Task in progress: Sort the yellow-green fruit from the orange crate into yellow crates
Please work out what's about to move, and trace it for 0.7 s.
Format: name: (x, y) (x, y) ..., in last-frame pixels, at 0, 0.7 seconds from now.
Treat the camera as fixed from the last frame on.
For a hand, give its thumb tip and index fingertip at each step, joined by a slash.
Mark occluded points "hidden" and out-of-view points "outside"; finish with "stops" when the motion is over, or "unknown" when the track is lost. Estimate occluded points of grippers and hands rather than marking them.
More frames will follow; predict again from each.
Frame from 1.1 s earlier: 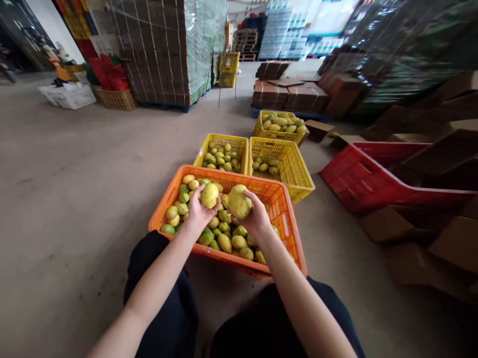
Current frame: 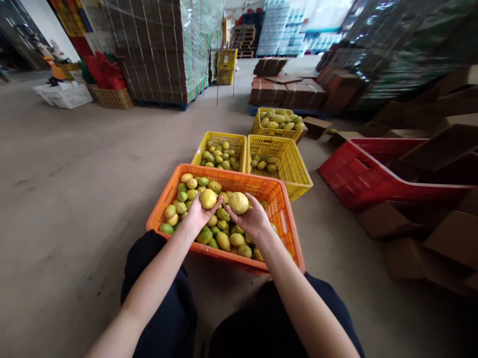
small yellow lemon: (208, 198) (212, 189)
left hand: (201, 191)/(211, 189) (223, 198)/(209, 180)
right hand: (243, 194)/(235, 192) (234, 205)/(248, 186)

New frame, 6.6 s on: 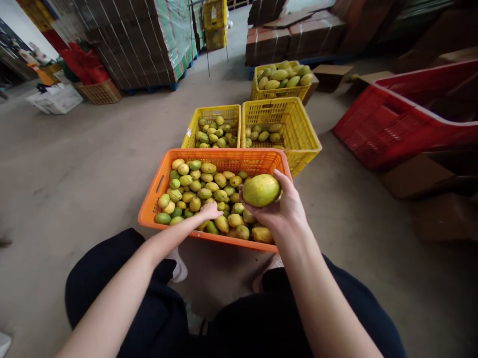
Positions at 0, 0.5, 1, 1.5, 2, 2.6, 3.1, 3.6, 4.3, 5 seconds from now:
large ridged green-yellow lemon: (261, 190) (277, 191) (263, 191) (237, 194) (228, 185) (208, 189) (224, 177) (225, 177) stops
small yellow-green lemon: hidden hidden (224, 203) (195, 172) (199, 184) (192, 184) (203, 177) (206, 178) (205, 170) (204, 172)
right hand: (270, 170)/(265, 175) (293, 167)/(286, 172) (273, 170)/(269, 174) (238, 171)/(233, 177) (239, 161)/(228, 171) (217, 176)/(209, 176) (226, 162)/(221, 166) (232, 163)/(220, 175) unknown

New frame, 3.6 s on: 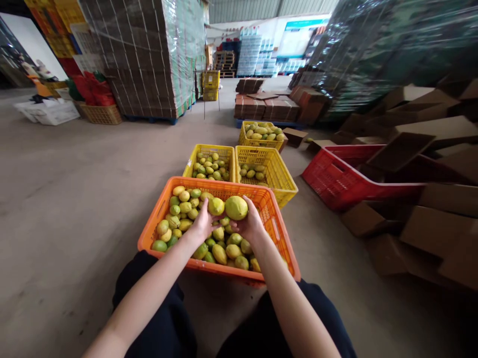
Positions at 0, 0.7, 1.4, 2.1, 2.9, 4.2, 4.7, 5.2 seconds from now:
large ridged green-yellow lemon: (236, 208) (240, 208) (245, 208) (244, 208) (245, 205) hidden (241, 210) (240, 219)
small yellow-green lemon: (216, 207) (222, 201) (222, 203) (221, 199) (222, 195) (222, 204) (220, 200) (218, 206)
left hand: (206, 196)/(223, 205) (229, 209)/(219, 192) (228, 213)/(221, 194) (218, 195)/(218, 191) (219, 197)/(216, 193) (229, 207)/(224, 201) (221, 202)/(216, 196) (229, 214)/(223, 204)

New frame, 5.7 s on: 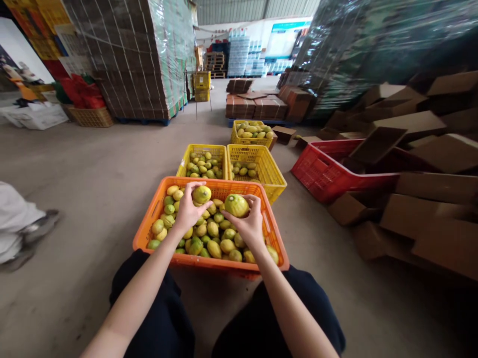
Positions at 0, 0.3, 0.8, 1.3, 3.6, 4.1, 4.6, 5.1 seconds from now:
large ridged green-yellow lemon: (237, 206) (234, 207) (238, 210) (232, 207) (245, 182) (245, 168) hidden hidden
left hand: (213, 201)/(202, 186) (214, 204)/(208, 189) (199, 191)/(208, 188) (200, 191)/(204, 185) (187, 233)/(187, 228) (184, 239)/(183, 235) (185, 227)/(187, 226) (184, 208)/(185, 205)
right hand: (223, 210)/(243, 199) (228, 206)/(238, 203) (247, 196)/(234, 193) (241, 194)/(230, 190) (253, 171)/(248, 173) (266, 205)/(260, 195) (280, 205)/(278, 197) (288, 203)/(290, 195)

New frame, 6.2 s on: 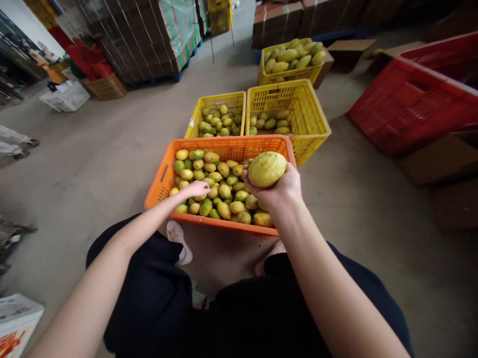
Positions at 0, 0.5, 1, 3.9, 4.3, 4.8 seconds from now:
large pale yellow lemon: (267, 169) (294, 166) (294, 168) (244, 157) (229, 158) (219, 153)
round green lemon: hidden hidden hidden (214, 158) (207, 157) (198, 155)
right hand: (278, 159)/(263, 153) (305, 151)/(289, 143) (304, 156)/(290, 147) (253, 138)/(246, 142) (230, 147)/(222, 153) (216, 148)/(225, 144)

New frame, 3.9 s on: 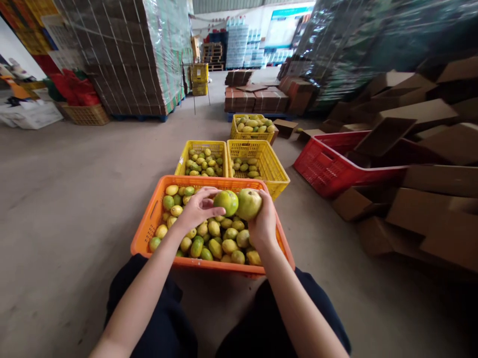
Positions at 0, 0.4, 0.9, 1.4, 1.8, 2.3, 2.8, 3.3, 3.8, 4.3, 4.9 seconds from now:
large pale yellow lemon: (248, 204) (234, 203) (230, 200) (231, 204) (233, 210) (234, 206) (231, 204) (233, 203) (238, 196) (239, 197) (233, 200)
round green lemon: (226, 204) (212, 199) (208, 198) (209, 199) (207, 206) (206, 200) (205, 200) (205, 196) (213, 196) (213, 195) (201, 199)
left hand: (226, 210)/(223, 193) (208, 187)/(219, 197) (207, 190)/(210, 186) (202, 186)/(211, 186) (203, 187)/(205, 199) (202, 184)/(217, 190) (199, 189)/(210, 188) (202, 188)/(209, 188) (225, 207)/(212, 184) (224, 205)/(212, 185) (197, 188)/(208, 187)
right hand: (256, 190)/(248, 192) (235, 193)/(227, 198) (229, 196)/(233, 192) (235, 192)/(234, 196) (236, 189)/(233, 196) (237, 192)/(230, 196) (236, 191)/(225, 197) (238, 190)/(228, 194) (226, 202)/(247, 187) (227, 205)/(246, 188) (230, 202)/(240, 188)

